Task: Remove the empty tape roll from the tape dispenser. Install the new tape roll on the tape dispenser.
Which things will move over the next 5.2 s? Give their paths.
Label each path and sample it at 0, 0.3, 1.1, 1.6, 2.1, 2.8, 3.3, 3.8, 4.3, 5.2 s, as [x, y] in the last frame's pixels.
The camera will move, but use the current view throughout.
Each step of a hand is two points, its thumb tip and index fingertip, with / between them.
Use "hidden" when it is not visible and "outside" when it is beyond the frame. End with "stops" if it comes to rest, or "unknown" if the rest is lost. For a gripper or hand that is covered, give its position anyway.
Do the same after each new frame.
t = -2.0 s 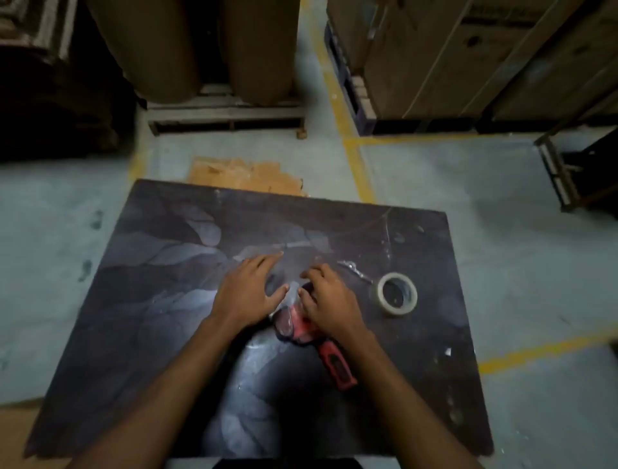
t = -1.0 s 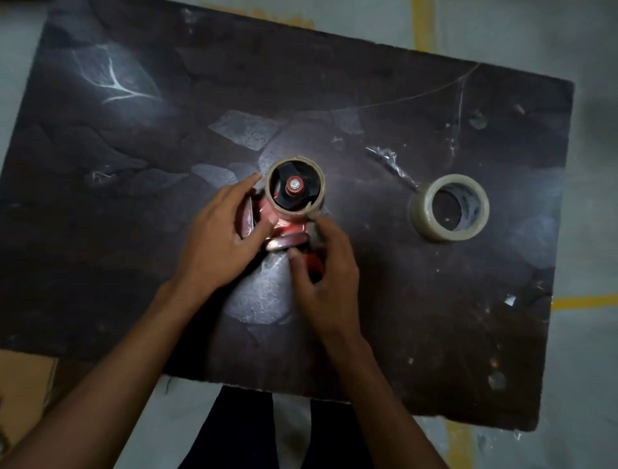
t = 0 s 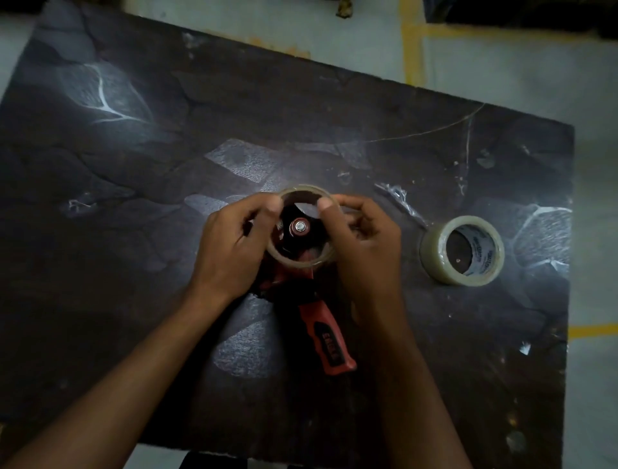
red and black tape dispenser: [294, 280] [293, 278] [291, 272] [298, 275] [292, 275] [285, 276] [284, 278] [278, 278] [276, 280] [275, 285]
empty cardboard tape roll: [302, 227] [318, 172] [300, 138] stops
full clear tape roll: [464, 251] [464, 251] [464, 251] [462, 245] [407, 231] [297, 225] [298, 225] [308, 232] stops
left hand: [276, 193]/[296, 204] [282, 204]/[289, 198] [300, 222]/[289, 196] [310, 231]/[294, 199] [282, 224]/[284, 200] [240, 240]/[250, 217] [257, 262]/[251, 220] [243, 257]/[240, 217] [249, 281]/[218, 240] [254, 329]/[242, 296]
right hand: [324, 205]/[325, 206] [348, 163]/[337, 171] [324, 214]/[333, 187] [418, 246]/[489, 209] [382, 265]/[413, 181] [301, 267]/[276, 186] [303, 255]/[293, 181] [313, 263]/[302, 190] [307, 265]/[299, 190] [301, 265]/[301, 188]

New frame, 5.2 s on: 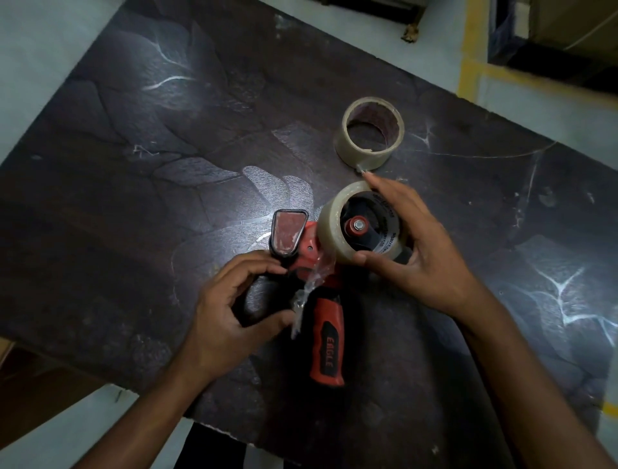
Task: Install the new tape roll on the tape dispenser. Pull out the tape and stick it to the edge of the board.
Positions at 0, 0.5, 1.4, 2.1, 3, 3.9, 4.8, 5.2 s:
red and black tape dispenser: [319, 268] [319, 268] [319, 268] [319, 268] [309, 271] [317, 254] [361, 273] [357, 285]
full clear tape roll: [362, 225] [362, 223] [356, 226] [343, 229] [354, 238] [364, 230] [406, 243] [402, 243]
left hand: [290, 309]/[283, 273] [314, 327]/[287, 266] [270, 273]/[263, 274] [258, 253]/[260, 258] [277, 270]/[282, 199] [280, 235]/[272, 230] [263, 230]/[281, 232] [236, 291]/[270, 250]
right hand: [353, 255]/[368, 179] [353, 253]/[370, 178] [338, 254]/[359, 180] [301, 244]/[323, 192] [297, 332]/[369, 254] [308, 278]/[288, 294] [355, 301]/[348, 321] [323, 323]/[348, 340]

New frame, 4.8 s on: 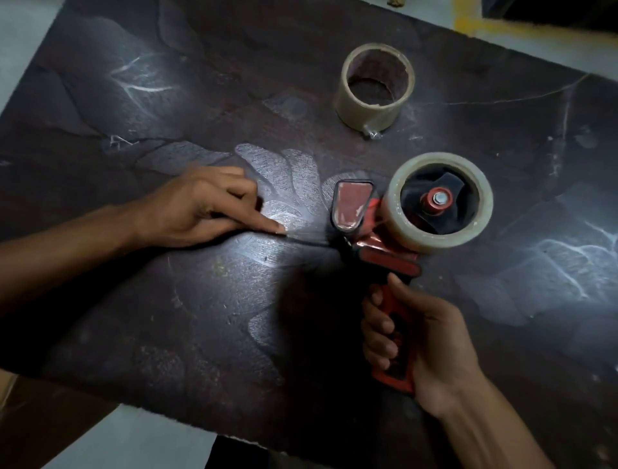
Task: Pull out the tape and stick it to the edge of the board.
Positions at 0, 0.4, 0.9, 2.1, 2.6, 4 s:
red and black tape dispenser: [384, 247] [380, 260] [408, 344] [457, 466] outside outside
full clear tape roll: [437, 201] [432, 202] [436, 289] [434, 435] outside outside
left hand: [265, 211]/[285, 212] [244, 284]/[276, 235] [257, 324]/[264, 240] outside/[363, 349] outside outside
right hand: [383, 278]/[377, 303] [348, 308]/[379, 324] [397, 400]/[413, 406] outside outside outside

